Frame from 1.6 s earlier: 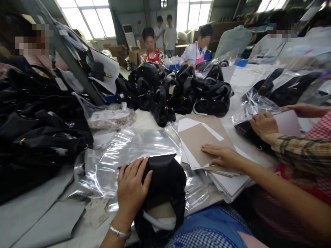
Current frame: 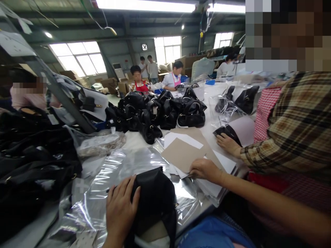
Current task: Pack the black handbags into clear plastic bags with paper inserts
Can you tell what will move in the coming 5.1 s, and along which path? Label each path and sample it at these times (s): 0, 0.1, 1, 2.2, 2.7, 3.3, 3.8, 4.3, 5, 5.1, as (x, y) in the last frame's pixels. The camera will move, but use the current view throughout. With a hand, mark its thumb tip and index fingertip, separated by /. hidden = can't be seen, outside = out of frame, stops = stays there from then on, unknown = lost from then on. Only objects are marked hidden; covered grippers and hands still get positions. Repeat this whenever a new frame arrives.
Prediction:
black handbag: (153, 205) (152, 206) (146, 211) (132, 204) (135, 198) (138, 194) (139, 188) (137, 188) (138, 197) (138, 199)
white and brown paper insert: (186, 155) (182, 151) (176, 139) (146, 199) (140, 191) (135, 184) (132, 180) (129, 181) (133, 184) (133, 185)
clear plastic bag: (134, 185) (134, 185) (134, 185) (134, 185) (134, 185) (141, 163) (141, 164) (138, 166) (138, 162) (139, 162)
left hand: (138, 188)/(135, 176) (138, 188)/(135, 176) (131, 187)/(131, 175) (127, 196)/(109, 183) unknown
right hand: (190, 170)/(192, 172) (191, 160)/(190, 160) (165, 124)/(173, 122) (145, 186)/(142, 170) unknown

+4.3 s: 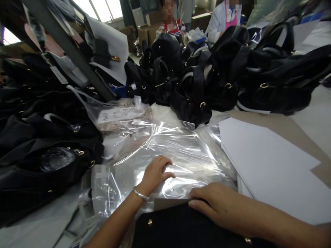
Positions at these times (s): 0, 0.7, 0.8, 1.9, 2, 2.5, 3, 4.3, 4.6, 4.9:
black handbag: (189, 229) (188, 247) (186, 247) (184, 233) (185, 234) (182, 241) (184, 234) outside outside outside
white and brown paper insert: (171, 204) (174, 203) (174, 203) (174, 203) (175, 203) (174, 203) (178, 201) (173, 208) stops
clear plastic bag: (173, 162) (177, 158) (180, 157) (175, 162) (172, 163) (176, 163) (180, 161) (172, 162) (169, 161) (169, 159)
left hand: (176, 174)/(171, 166) (156, 212)/(164, 197) (155, 207)/(162, 198) (142, 177)/(147, 176) (137, 181)/(145, 178) (129, 183)/(132, 182) (112, 176)/(119, 174) (172, 181)/(173, 182) (179, 201)/(180, 194) (171, 178)/(173, 181)
right hand: (189, 202)/(194, 210) (195, 207)/(188, 196) (196, 208)/(189, 195) (194, 205)/(197, 213) (195, 206)/(197, 214) (196, 207)/(196, 214) (199, 205)/(191, 194) (195, 210)/(197, 215) (195, 211)/(197, 219) (195, 208)/(196, 215)

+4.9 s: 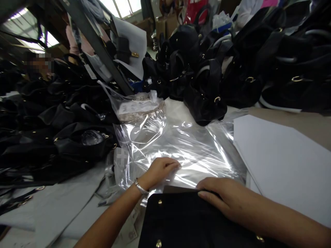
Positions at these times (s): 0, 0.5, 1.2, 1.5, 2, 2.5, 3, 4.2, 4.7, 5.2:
black handbag: (199, 222) (198, 203) (197, 205) (197, 205) (197, 205) (197, 205) (197, 205) (197, 213) (187, 217) (187, 217)
white and brown paper insert: (178, 189) (180, 179) (186, 177) (186, 177) (186, 177) (186, 177) (186, 177) (183, 180) (172, 188) (174, 188)
clear plastic bag: (178, 152) (179, 145) (178, 140) (177, 141) (177, 141) (175, 144) (177, 145) (178, 147) (182, 150) (182, 153)
left hand: (179, 165)/(181, 169) (176, 157)/(175, 160) (155, 162)/(159, 158) (184, 165)/(179, 147) (152, 160)/(160, 152) (134, 158)/(135, 155) (163, 163)/(164, 158) (161, 166)/(164, 160) (165, 166)/(167, 160) (163, 193)/(168, 192)
right hand: (199, 191)/(199, 198) (194, 175)/(193, 177) (197, 144)/(201, 146) (190, 153)/(199, 151) (204, 152)/(202, 154) (213, 141)/(213, 140) (213, 167)/(219, 178) (202, 182)/(203, 185) (196, 193)/(185, 180) (197, 194)/(187, 182)

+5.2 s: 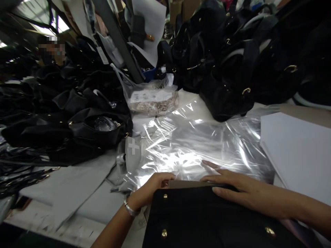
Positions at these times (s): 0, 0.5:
left hand: (178, 188)/(182, 187) (167, 183)/(167, 183)
right hand: (217, 193)/(203, 179) (217, 184)/(213, 156)

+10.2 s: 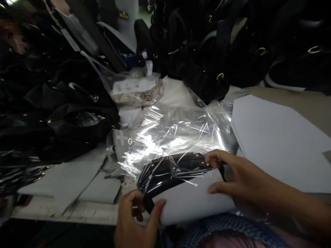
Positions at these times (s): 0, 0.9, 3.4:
black handbag: (185, 189) (196, 218) (187, 196)
white and brown paper insert: (192, 200) (200, 214) (188, 197)
clear plastic bag: (181, 146) (181, 154) (171, 135)
right hand: (211, 188)/(209, 166) (216, 171)/(224, 168) (226, 173)/(222, 161)

